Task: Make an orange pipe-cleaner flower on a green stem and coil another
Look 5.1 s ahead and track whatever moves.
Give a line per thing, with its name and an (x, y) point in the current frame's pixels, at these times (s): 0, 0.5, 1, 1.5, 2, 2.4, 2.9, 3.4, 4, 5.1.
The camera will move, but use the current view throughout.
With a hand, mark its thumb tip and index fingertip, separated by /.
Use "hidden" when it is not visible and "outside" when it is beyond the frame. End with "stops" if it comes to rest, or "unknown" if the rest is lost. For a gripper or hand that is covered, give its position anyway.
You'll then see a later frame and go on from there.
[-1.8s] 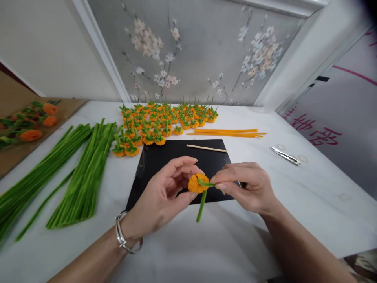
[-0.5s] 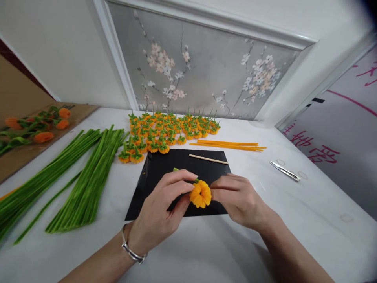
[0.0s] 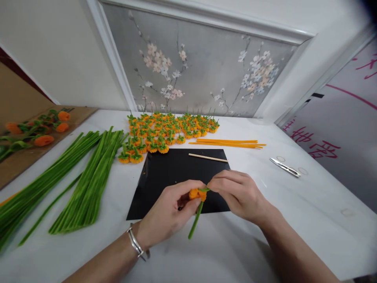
orange pipe-cleaner flower with green stem: (198, 194) (194, 188) (192, 185) (197, 198) (193, 193) (193, 190) (192, 194) (187, 189) (197, 197) (187, 198)
left hand: (200, 200)/(207, 188) (200, 185)/(200, 182) (197, 190)/(198, 174) (201, 206)/(208, 203) (201, 200)/(209, 192) (202, 195)/(203, 183) (197, 191)/(199, 193) (190, 193)/(195, 191) (195, 194)/(196, 199) (189, 187)/(185, 192)
right hand: (220, 185)/(209, 192) (213, 183)/(202, 186) (206, 191)/(199, 195) (201, 188)/(196, 193) (202, 184)/(198, 188) (199, 185)/(199, 188) (200, 188)/(200, 190) (196, 193)/(190, 197) (202, 186)/(201, 177) (196, 196)/(184, 202)

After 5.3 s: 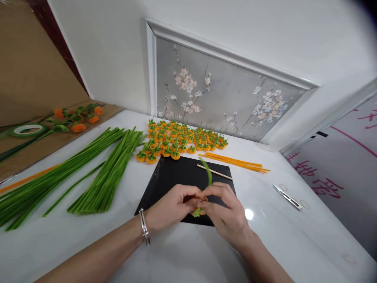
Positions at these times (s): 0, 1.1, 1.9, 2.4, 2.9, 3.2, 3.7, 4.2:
orange pipe-cleaner flower with green stem: (199, 209) (199, 197) (221, 185) (203, 197) (207, 195) (211, 200) (208, 195) (206, 193)
left hand: (208, 201)/(205, 212) (199, 204)/(206, 198) (207, 193)/(208, 177) (205, 186)/(213, 194) (206, 198)/(217, 190) (208, 213)/(225, 209) (214, 203)/(209, 191) (204, 199)/(212, 184)
right hand: (207, 202)/(196, 208) (212, 199)/(202, 200) (218, 187)/(221, 190) (213, 196)/(209, 203) (210, 190)/(212, 200) (208, 194)/(213, 202) (212, 189)/(210, 194) (213, 197)/(211, 187)

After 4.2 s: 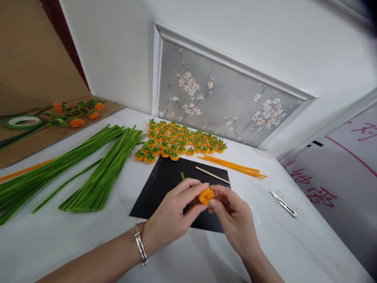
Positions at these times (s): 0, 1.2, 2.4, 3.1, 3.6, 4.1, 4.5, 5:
left hand: (203, 202)/(212, 187) (206, 203)/(212, 187) (208, 190)/(207, 193) (209, 198)/(205, 208) (206, 187)/(203, 190) (207, 191)/(205, 203) (205, 190)/(205, 200) (205, 191)/(205, 200)
right hand: (212, 201)/(210, 190) (211, 203)/(209, 189) (212, 195)/(215, 187) (208, 201)/(207, 190) (209, 200)/(206, 187) (208, 202)/(203, 189) (208, 201)/(206, 184) (215, 195)/(213, 182)

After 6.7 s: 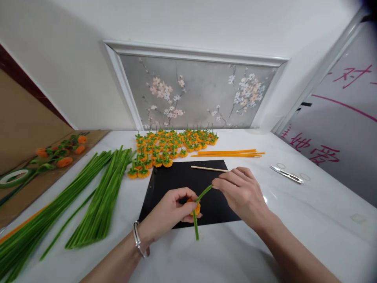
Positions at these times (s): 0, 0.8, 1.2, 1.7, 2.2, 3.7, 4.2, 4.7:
orange pipe-cleaner flower with green stem: (195, 207) (201, 203) (193, 202) (194, 202) (195, 192) (192, 193) (194, 202) (198, 206)
left hand: (203, 205)/(199, 206) (196, 201)/(200, 198) (193, 204)/(194, 199) (194, 207)/(199, 200) (194, 192)/(199, 190) (194, 196)/(196, 188) (193, 194)/(198, 197) (203, 205)/(201, 196)
right hand: (221, 181)/(214, 187) (211, 197)/(206, 200) (205, 203)/(205, 196) (201, 208)/(198, 203) (209, 188)/(203, 174) (204, 198)/(196, 194) (210, 187)/(205, 193) (216, 185)/(209, 193)

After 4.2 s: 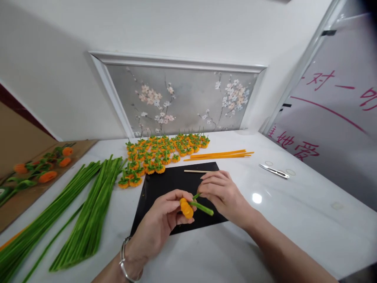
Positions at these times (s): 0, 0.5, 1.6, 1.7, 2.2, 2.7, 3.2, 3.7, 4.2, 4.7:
left hand: (185, 199)/(191, 202) (197, 209)/(195, 201) (192, 201)/(194, 194) (194, 204)/(196, 194) (193, 205)/(196, 197) (196, 205)/(195, 199) (196, 206)/(196, 198) (194, 207)/(195, 198) (194, 208)/(201, 201) (194, 207)/(200, 199)
right hand: (203, 191)/(198, 197) (208, 188)/(202, 197) (201, 205)/(188, 205) (199, 205)/(190, 209) (200, 203)/(194, 208) (201, 201)/(194, 208) (202, 202)/(192, 208) (198, 216)/(184, 210) (207, 198)/(200, 202) (193, 204)/(195, 209)

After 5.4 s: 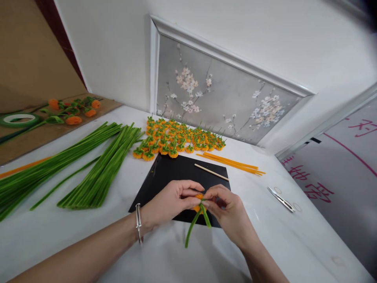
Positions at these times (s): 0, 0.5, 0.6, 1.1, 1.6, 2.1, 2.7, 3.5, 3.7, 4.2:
orange pipe-cleaner flower with green stem: (199, 204) (200, 204) (200, 200) (198, 206) (201, 206) (200, 194) (203, 196) (199, 204) stops
left hand: (204, 201)/(206, 192) (202, 204)/(204, 195) (199, 200)/(206, 194) (201, 207)/(204, 205) (206, 206)/(202, 197) (202, 193)/(204, 192) (200, 191)/(205, 196) (201, 195)/(201, 200) (201, 194)/(203, 202) (206, 201)/(206, 202)
right hand: (204, 201)/(203, 202) (211, 194)/(210, 202) (209, 192)/(211, 209) (210, 205)/(200, 210) (210, 197)/(206, 201) (212, 196)/(212, 198) (209, 194)/(208, 191) (205, 204)/(201, 206) (204, 203)/(207, 214) (211, 205)/(214, 213)

